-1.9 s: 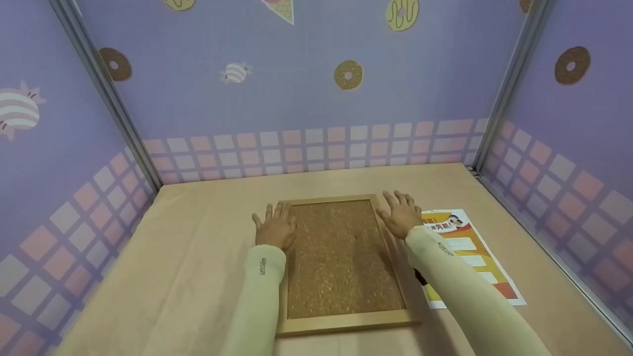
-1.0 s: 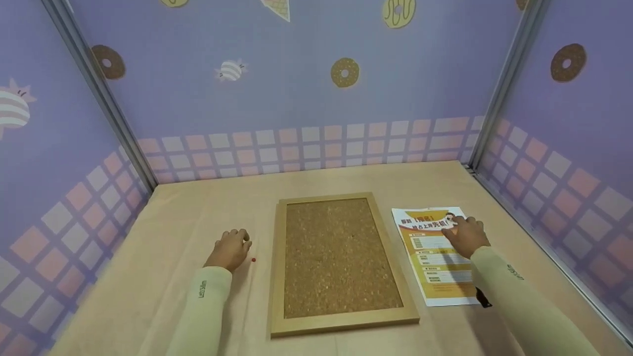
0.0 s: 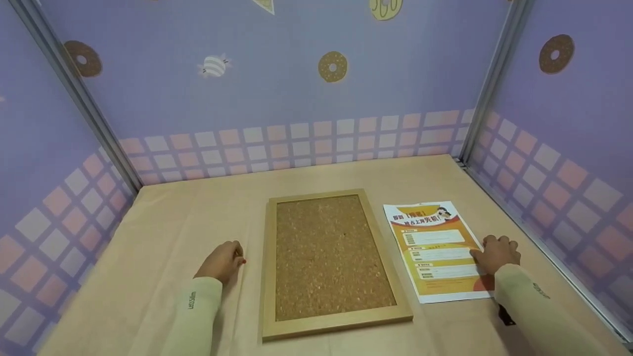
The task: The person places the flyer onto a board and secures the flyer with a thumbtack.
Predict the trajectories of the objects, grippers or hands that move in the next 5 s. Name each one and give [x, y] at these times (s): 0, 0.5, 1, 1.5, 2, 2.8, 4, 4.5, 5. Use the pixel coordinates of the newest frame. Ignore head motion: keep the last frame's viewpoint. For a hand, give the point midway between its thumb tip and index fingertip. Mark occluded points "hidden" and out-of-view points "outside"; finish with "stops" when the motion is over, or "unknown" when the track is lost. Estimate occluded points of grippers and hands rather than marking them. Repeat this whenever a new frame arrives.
orange and white flyer: [438, 250] [437, 250] [437, 247] [441, 236] [436, 223] [411, 213] [363, 234] [346, 241] [334, 244]
right hand: [473, 244] [472, 244] [475, 243] [481, 231] [477, 215] [448, 205] [399, 221] [380, 230] [370, 234]

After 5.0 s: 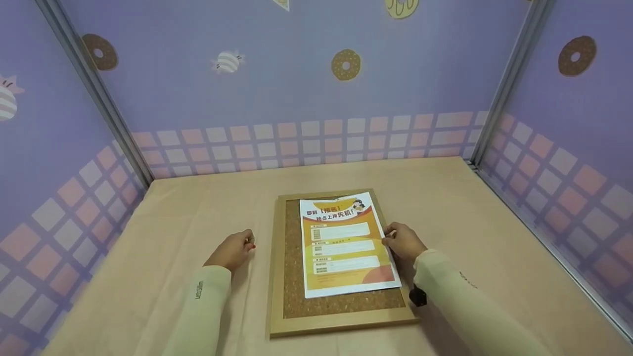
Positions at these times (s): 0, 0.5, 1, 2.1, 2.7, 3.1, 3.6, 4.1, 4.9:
red thumbtack: [253, 246] [256, 247] [260, 245] [287, 226] [296, 215] [305, 210] [312, 203] [320, 202] [325, 202]
left hand: [250, 242] [253, 242] [257, 241] [283, 221] [293, 211] [302, 205] [309, 199] [317, 198] [323, 198]

